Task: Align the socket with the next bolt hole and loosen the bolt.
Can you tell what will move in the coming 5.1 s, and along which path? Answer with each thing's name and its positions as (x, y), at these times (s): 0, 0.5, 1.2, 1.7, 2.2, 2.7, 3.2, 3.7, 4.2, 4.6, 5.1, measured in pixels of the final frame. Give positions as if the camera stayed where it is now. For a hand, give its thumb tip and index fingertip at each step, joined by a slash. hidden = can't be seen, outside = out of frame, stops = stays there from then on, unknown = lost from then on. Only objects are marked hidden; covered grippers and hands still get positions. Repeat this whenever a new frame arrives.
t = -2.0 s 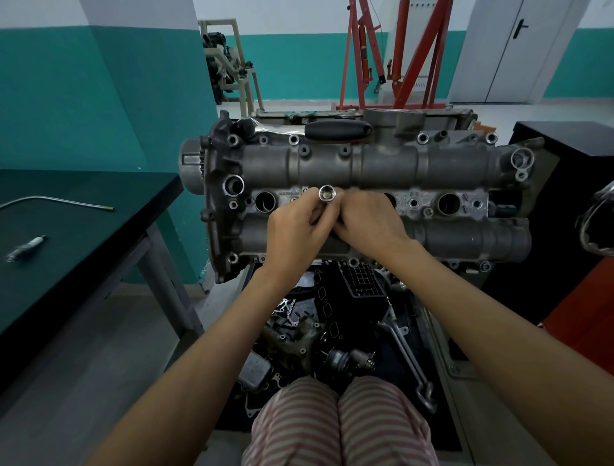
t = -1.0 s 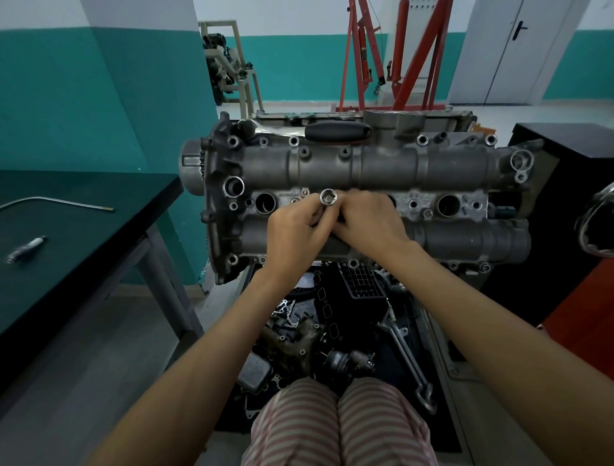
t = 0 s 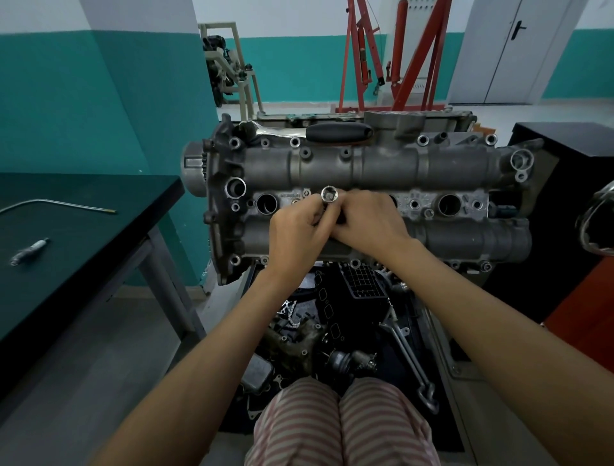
left hand: (333, 196)/(316, 224) (332, 198)/(315, 219) (335, 199)/(319, 217) (337, 197)/(315, 229) (334, 196)/(316, 226) (327, 197)/(316, 210) (332, 195)/(316, 214) (333, 199)/(316, 214) (332, 199)/(317, 216) (335, 200)/(317, 219) (332, 199)/(319, 215)

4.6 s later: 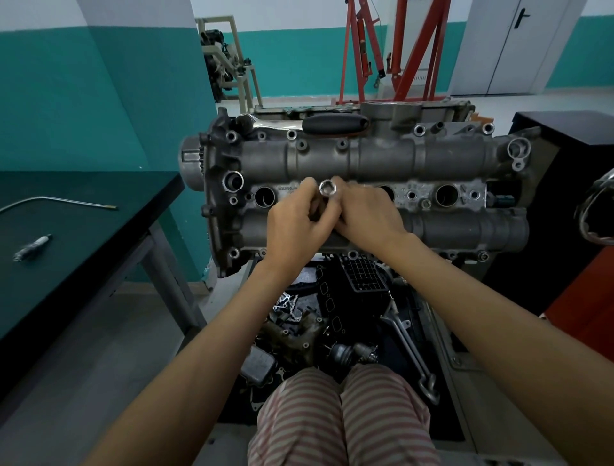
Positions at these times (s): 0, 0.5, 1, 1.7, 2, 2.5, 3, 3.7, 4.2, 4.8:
chrome socket with extension bar: (327, 188) (319, 184) (319, 185) (323, 186) (316, 181) (314, 184) (319, 192) (323, 191) (320, 194) (327, 193)

